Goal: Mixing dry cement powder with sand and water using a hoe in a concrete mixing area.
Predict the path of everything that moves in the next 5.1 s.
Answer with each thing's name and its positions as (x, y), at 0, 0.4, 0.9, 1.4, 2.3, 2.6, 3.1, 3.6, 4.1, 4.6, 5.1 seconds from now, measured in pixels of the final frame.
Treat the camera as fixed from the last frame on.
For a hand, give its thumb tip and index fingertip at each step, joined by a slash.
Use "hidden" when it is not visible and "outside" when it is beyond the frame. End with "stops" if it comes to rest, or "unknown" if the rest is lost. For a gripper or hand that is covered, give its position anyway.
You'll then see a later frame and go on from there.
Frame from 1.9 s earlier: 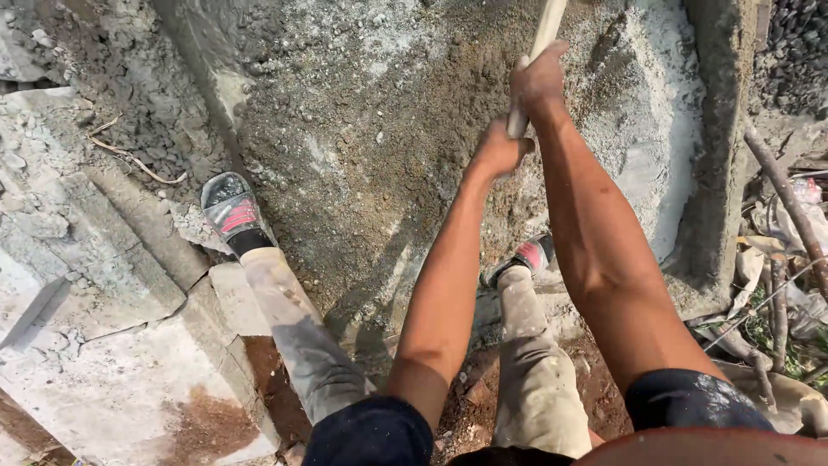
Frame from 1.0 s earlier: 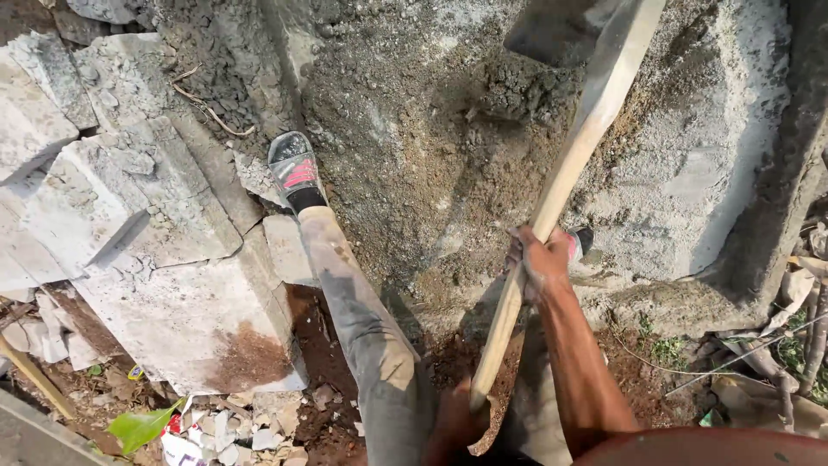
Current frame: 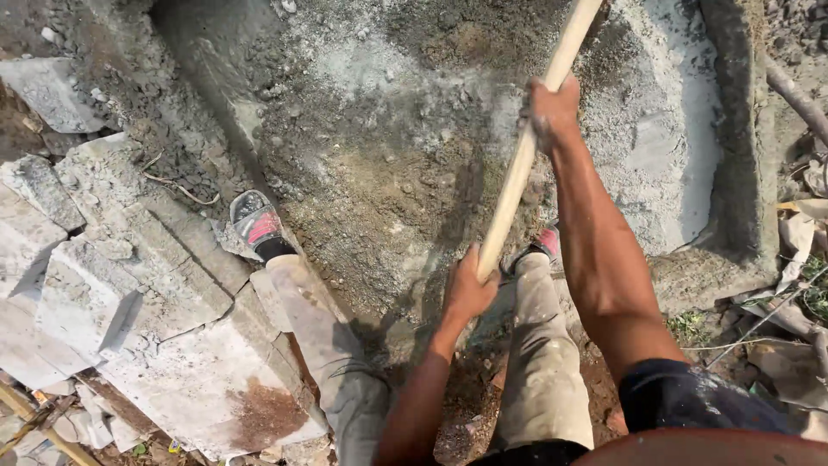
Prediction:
wooden-handled hoe: (556, 71) (484, 198) (580, 107) (507, 148) (540, 156) (480, 204) (538, 77) (417, 191) (487, 204) (655, 171) (505, 182)
left hand: (495, 286)/(485, 269) (472, 411)/(459, 399) (503, 275)/(494, 254) (484, 353)/(476, 337) (503, 308)/(495, 289) (434, 425)/(431, 398) (525, 210)/(520, 198) (347, 357)/(339, 313) (354, 422)/(357, 396) (484, 281)/(490, 251) (345, 320)/(349, 280)
right hand: (520, 105)/(526, 104) (464, 259)/(470, 256) (547, 130)/(554, 130) (481, 202)/(494, 193) (500, 206)/(512, 210) (445, 258)/(456, 257) (522, 109)/(550, 94) (377, 234)/(397, 220) (443, 212)/(451, 218) (615, 165)/(623, 172) (478, 178)/(478, 185)

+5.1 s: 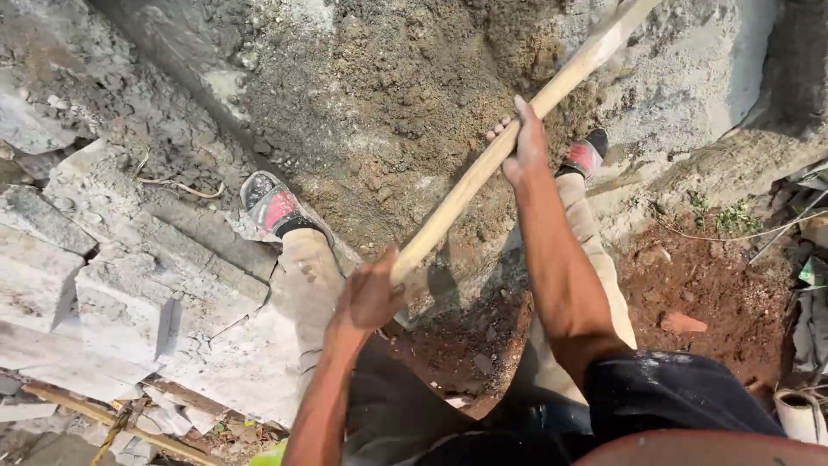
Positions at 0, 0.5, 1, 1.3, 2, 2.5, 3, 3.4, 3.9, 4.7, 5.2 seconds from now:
wooden-handled hoe: (550, 97) (598, 154) (589, 128) (488, 168) (701, 118) (487, 143) (661, 120) (547, 84) (464, 226) (790, 32) outside
left hand: (395, 292)/(388, 248) (371, 306)/(372, 276) (461, 222)/(466, 195) (295, 344)/(298, 297) (504, 214)/(513, 191) (350, 379)/(346, 327) (412, 301)/(408, 277) (442, 202)/(440, 191) outside/(314, 451) (749, 133)/(727, 137) (802, 115)/(733, 90)
right hand: (510, 101)/(510, 110) (554, 147)/(554, 161) (566, 126)/(559, 134) (481, 140)/(475, 153) (648, 115)/(647, 128) (462, 145)/(460, 148) (640, 102)/(621, 120) (533, 76)/(520, 101) (430, 233)/(432, 238) (744, 404)/(730, 403) outside

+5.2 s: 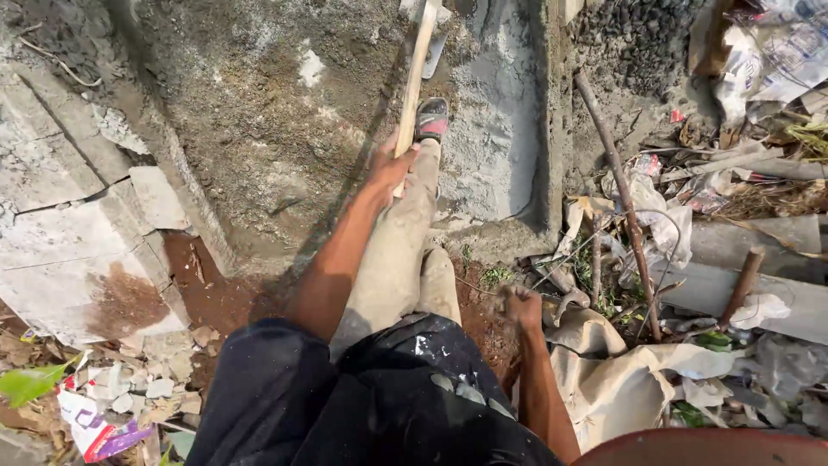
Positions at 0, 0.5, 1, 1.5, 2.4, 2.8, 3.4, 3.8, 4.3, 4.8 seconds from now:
wooden-handled hoe: (415, 78) (454, 20) (475, 17) outside (527, 79) (544, 29) (545, 110) (499, 148) (427, 158) (522, 27)
left hand: (419, 154)/(404, 131) (492, 104)/(463, 85) (528, 114)/(493, 80) (587, 26)/outside (590, 205)/(577, 198) (637, 178)/(623, 168) (621, 208)/(608, 210) (542, 256)/(529, 253) (475, 304)/(456, 287) (582, 116)/(584, 112)
right hand: (502, 295)/(496, 288) (494, 87)/(490, 91) (472, 82)/(481, 91) (526, 12)/(538, 5) (554, 110)/(549, 118) (561, 85)/(570, 78) (582, 160)/(581, 147) (509, 146)/(512, 150) (416, 192)/(421, 192) (537, 76)/(553, 59)

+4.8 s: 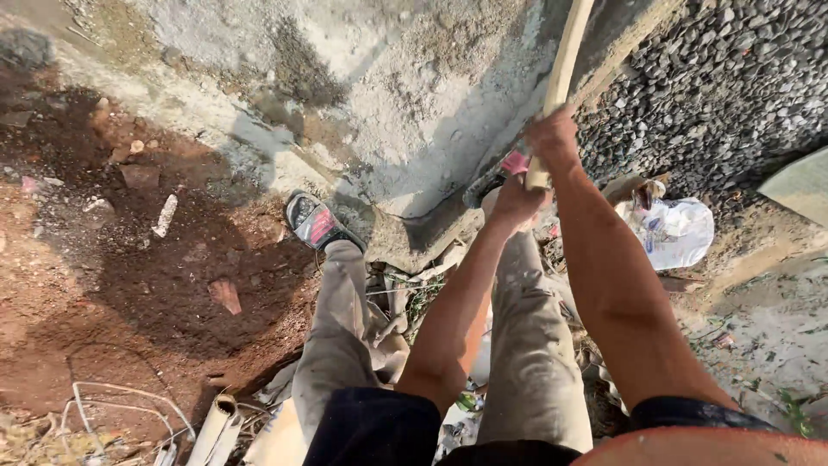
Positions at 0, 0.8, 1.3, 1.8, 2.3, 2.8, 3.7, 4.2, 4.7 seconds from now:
wooden-handled hoe: (564, 65) (404, 198) (529, 43) (507, 99) (376, 154) (380, 63) (437, 207) (319, 161) (524, 67)
left hand: (540, 197)/(542, 194) (302, 397)/(300, 376) (411, 261)/(409, 231) (471, 225)/(470, 218) (306, 304)/(300, 292) (216, 278)/(216, 249) (406, 353)/(399, 341) (109, 408)/(125, 375) (468, 220)/(459, 213)
right hand: (529, 122)/(552, 120) (386, 205)/(378, 213) (489, 60)/(491, 69) (466, 151)/(486, 155) (371, 148)/(369, 161) (337, 31)/(335, 46) (402, 283)/(421, 281) (282, 170)/(284, 178) (490, 95)/(504, 102)

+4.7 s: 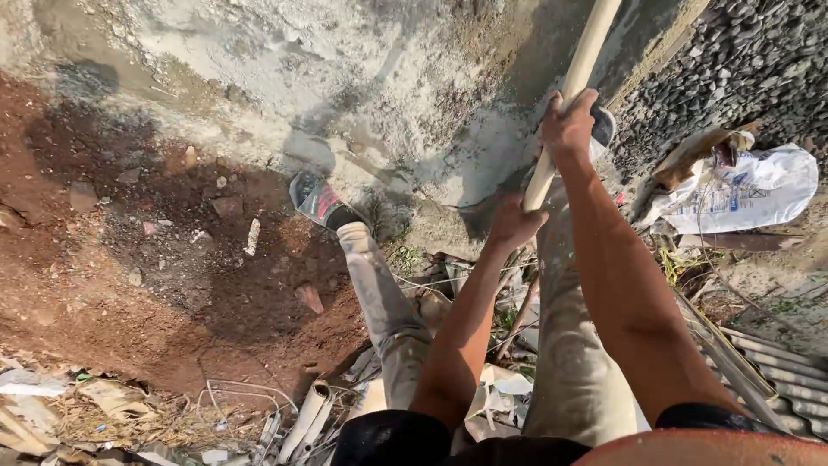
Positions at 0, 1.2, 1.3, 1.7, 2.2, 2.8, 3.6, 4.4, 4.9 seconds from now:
wooden-handled hoe: (585, 62) (365, 199) (423, 150) (570, 136) (474, 219) (447, 243) (554, 76) (439, 240) (366, 154)
left hand: (533, 226)/(523, 218) (253, 390)/(256, 372) (340, 331)/(338, 312) (538, 281)/(533, 268) (484, 369)/(482, 361) outside/(395, 433) (523, 225)/(519, 207) (443, 359)/(430, 358) (340, 394)/(325, 363)
right hand: (548, 96)/(564, 101) (326, 211)/(321, 216) (392, 156)/(387, 162) (541, 175)/(559, 177) (465, 277)/(481, 270) (442, 203)/(436, 206) (531, 105)/(547, 113) (421, 269)/(421, 275) (321, 180)/(326, 188)

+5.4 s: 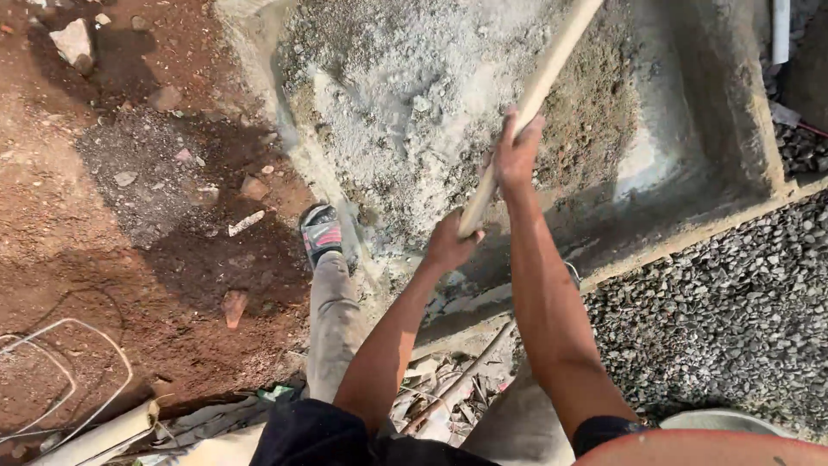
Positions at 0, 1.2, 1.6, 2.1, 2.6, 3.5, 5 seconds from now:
wooden-handled hoe: (538, 91) (581, 70) (585, 73) (646, 13) (547, 123) (520, 143) (574, 74)
left hand: (483, 243)/(474, 230) (715, 136)/(666, 134) (723, 163)/(683, 180) (728, 194)/(697, 185) (623, 205)/(596, 203) (630, 234)/(608, 228) (632, 165)/(602, 156)
right hand: (506, 120)/(514, 126) (584, 126)/(596, 116) (565, 91)/(573, 96) (623, 72)/(627, 57) (523, 112)/(534, 97) (523, 163)/(528, 153) (543, 64)/(549, 44)

